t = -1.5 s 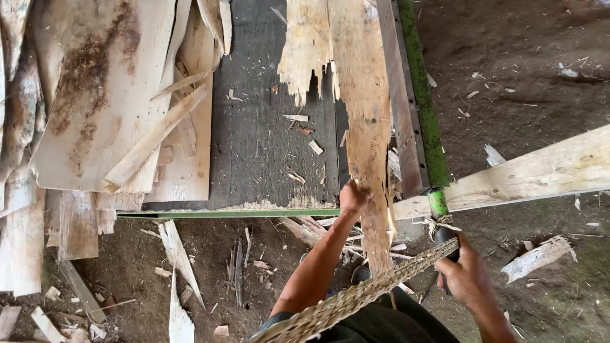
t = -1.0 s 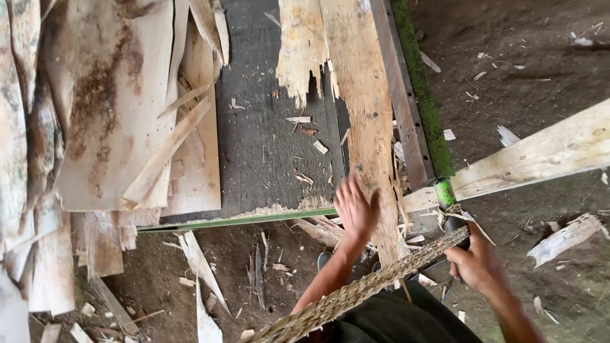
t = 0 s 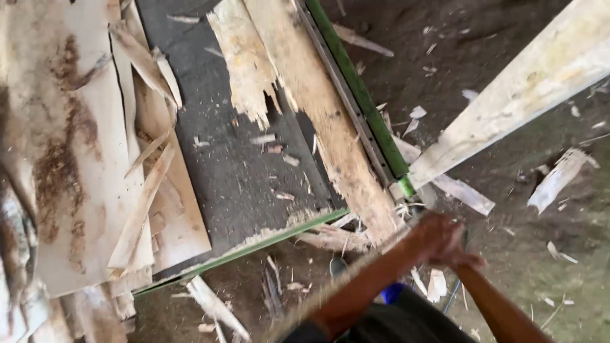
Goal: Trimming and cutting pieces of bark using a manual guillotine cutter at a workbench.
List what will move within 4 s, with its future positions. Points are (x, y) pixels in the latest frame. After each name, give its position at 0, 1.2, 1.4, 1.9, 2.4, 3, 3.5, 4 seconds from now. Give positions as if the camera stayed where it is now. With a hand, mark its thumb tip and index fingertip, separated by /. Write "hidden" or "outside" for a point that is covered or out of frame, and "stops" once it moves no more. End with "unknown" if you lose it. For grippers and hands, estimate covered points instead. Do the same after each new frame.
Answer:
green guillotine blade lever: (362, 110) (357, 101) (358, 106) (353, 122) stops
jagged tan bark sheet: (310, 95) (295, 95) (288, 118) (222, 227) (123, 315) (140, 295) (125, 289) (198, 171)
left hand: (481, 267)/(452, 236) (323, 182)/(323, 179) (293, 190)/(295, 186) outside outside (166, 304)/(173, 283) (86, 314)/(99, 270) (147, 265)/(103, 258)
right hand: (442, 235)/(438, 223) (422, 228)/(424, 230) (437, 227)/(423, 232) (310, 223)/(324, 191) (216, 227)/(219, 213) (245, 290)/(237, 283) (294, 270)/(285, 273) (316, 241)/(311, 236)

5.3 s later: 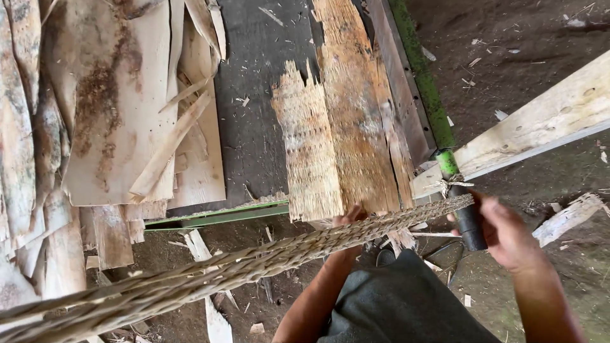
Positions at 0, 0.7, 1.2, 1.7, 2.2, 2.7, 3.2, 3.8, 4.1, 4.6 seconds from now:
green guillotine blade lever: (415, 91) (414, 91) (412, 93) (412, 92) (444, 55) (406, 91) (418, 81) stops
jagged tan bark sheet: (348, 119) (345, 97) (342, 96) (344, 92) (344, 92) (344, 92) (345, 87) (345, 94) (346, 91) (341, 101)
left hand: (364, 212)/(362, 207) (362, 170)/(362, 175) (358, 170)/(361, 171) (385, 250)/(400, 213) (591, 261)/(603, 199) (479, 257)/(461, 235) (357, 178)/(361, 190) (340, 174)/(345, 179) (340, 176)/(345, 178) (334, 175)/(338, 175)
right hand: (474, 206)/(462, 191) (443, 217)/(453, 191) (442, 216)/(454, 190) (441, 217)/(452, 192) (439, 223)/(449, 203) (430, 224)/(437, 208) (441, 217)/(449, 202) (484, 205)/(455, 205) (414, 217)/(414, 220) (383, 183)/(404, 173)

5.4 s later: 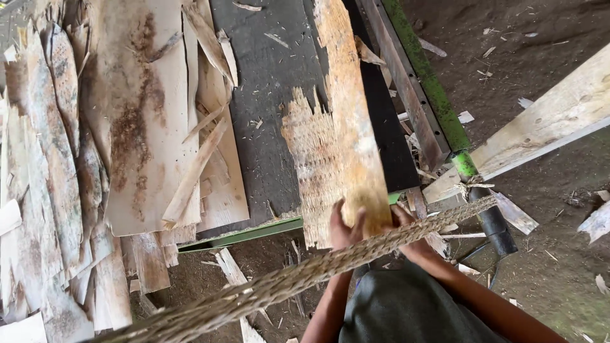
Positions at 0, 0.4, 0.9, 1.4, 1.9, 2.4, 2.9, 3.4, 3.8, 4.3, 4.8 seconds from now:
green guillotine blade lever: (421, 95) (421, 95) (421, 95) (421, 95) (421, 95) (417, 91) (422, 84) (407, 110) (410, 97) (407, 94) (420, 99)
jagged tan bark sheet: (348, 133) (343, 140) (337, 162) (392, 158) (369, 129) (368, 101) (370, 88) (369, 98) (351, 99) (305, 146) (322, 145)
left hand: (361, 211)/(340, 198) (343, 208)/(340, 184) (322, 224)/(319, 212) (371, 222)/(368, 206) (370, 205)/(363, 203) (372, 168)/(364, 162) (372, 148)/(365, 143) (371, 148)/(367, 145) (350, 162)/(347, 152) (275, 235)/(271, 218) (225, 192)/(228, 194)
right hand: (384, 225)/(388, 209) (384, 253)/(382, 229) (418, 231)/(411, 236) (456, 243)/(457, 245) (468, 208)/(485, 202) (463, 217)/(469, 189) (468, 212)/(480, 181) (445, 226)/(458, 206) (458, 223)/(463, 197) (462, 220)/(454, 186) (471, 223)/(464, 188)

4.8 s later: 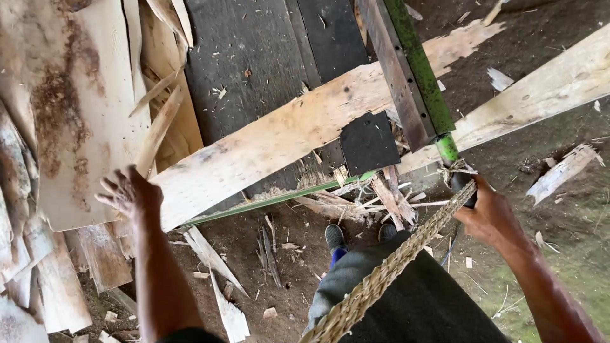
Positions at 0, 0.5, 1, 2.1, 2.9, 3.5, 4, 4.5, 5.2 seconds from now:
green guillotine blade lever: (412, 81) (409, 84) (410, 78) (410, 76) (408, 64) stops
jagged tan bark sheet: (300, 129) (294, 141) (245, 149) (217, 165) (301, 120) (323, 122) (321, 113) (320, 100) (343, 72)
left hand: (195, 188)/(198, 189) (259, 182)/(276, 189) (208, 181)/(207, 180) (197, 201)/(200, 199) (290, 215)/(269, 204) (361, 214)/(355, 192) (378, 210)/(351, 188) (333, 211)/(320, 196) (357, 167)/(338, 149)
right hand: (459, 209)/(452, 175) (462, 215)/(467, 178) (458, 207)/(465, 169) (458, 208)/(463, 176) (457, 197)/(466, 176) (453, 200)/(463, 179) stops

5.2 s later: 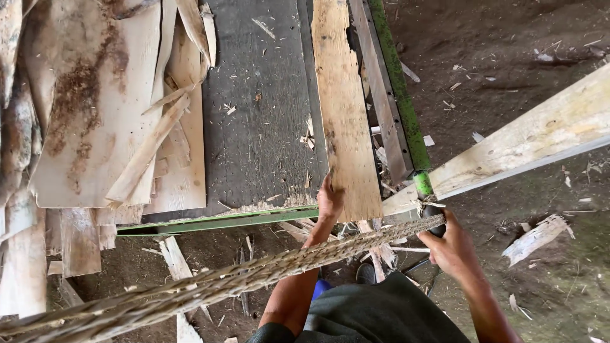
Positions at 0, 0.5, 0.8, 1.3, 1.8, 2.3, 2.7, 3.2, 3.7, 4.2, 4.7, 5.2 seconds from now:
green guillotine blade lever: (396, 105) (389, 107) (389, 109) (383, 110) (379, 106) (376, 109) (378, 107) (381, 111) (369, 108) stops
jagged tan bark sheet: (343, 105) (344, 105) (345, 103) (344, 105) (342, 102) (340, 100) (342, 100) (331, 118) (300, 148) (269, 173) (246, 192) (235, 166)
left hand: (342, 192)/(327, 172) (339, 182)/(329, 161) (338, 175)/(329, 154) (342, 168)/(330, 150) (339, 165)/(326, 148) (339, 170)/(325, 152) (339, 170)/(328, 152) (336, 195)/(325, 181) (272, 253)/(287, 241) (194, 328)/(226, 288) (211, 315)/(216, 294) (239, 284)/(237, 264)
right hand: (418, 231)/(433, 213) (420, 234)/(434, 212) (421, 235)/(433, 212) (418, 236)/(431, 212) (415, 234)/(429, 210) (403, 239)/(414, 222) (403, 240)/(409, 225) (409, 236)/(421, 217) (399, 235)/(384, 232) (302, 138)/(301, 139) (279, 139)/(280, 139) (284, 206)/(287, 210)

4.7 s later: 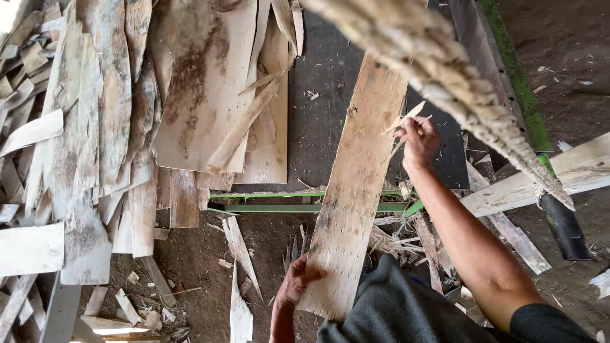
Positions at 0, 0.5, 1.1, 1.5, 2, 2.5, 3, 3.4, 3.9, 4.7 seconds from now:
jagged tan bark sheet: (360, 167) (356, 141) (309, 141) (140, 244) outside outside outside outside outside hidden
mottled orange-gray bark strip: (112, 86) (112, 86) (112, 86) (112, 86) (112, 86) (112, 86) (112, 86) (118, 84) (173, 106) (334, 100)
left hand: (322, 274)/(323, 258) (359, 247)/(352, 230) (337, 235)/(329, 222) (182, 275)/(182, 277) (162, 226)/(153, 225) (183, 186)/(169, 187) (168, 171)/(143, 162) (160, 166)/(155, 155) (209, 183)/(214, 173) (340, 131)/(341, 120)
right hand: (407, 118)/(407, 118) (393, 186)/(394, 191) (385, 223)/(378, 213) (347, 225)/(343, 221) (301, 230)/(298, 225) (286, 216)/(285, 211) (227, 191)/(227, 183) (175, 148)/(193, 130) (244, 167)/(258, 152) (375, 250)/(383, 236)

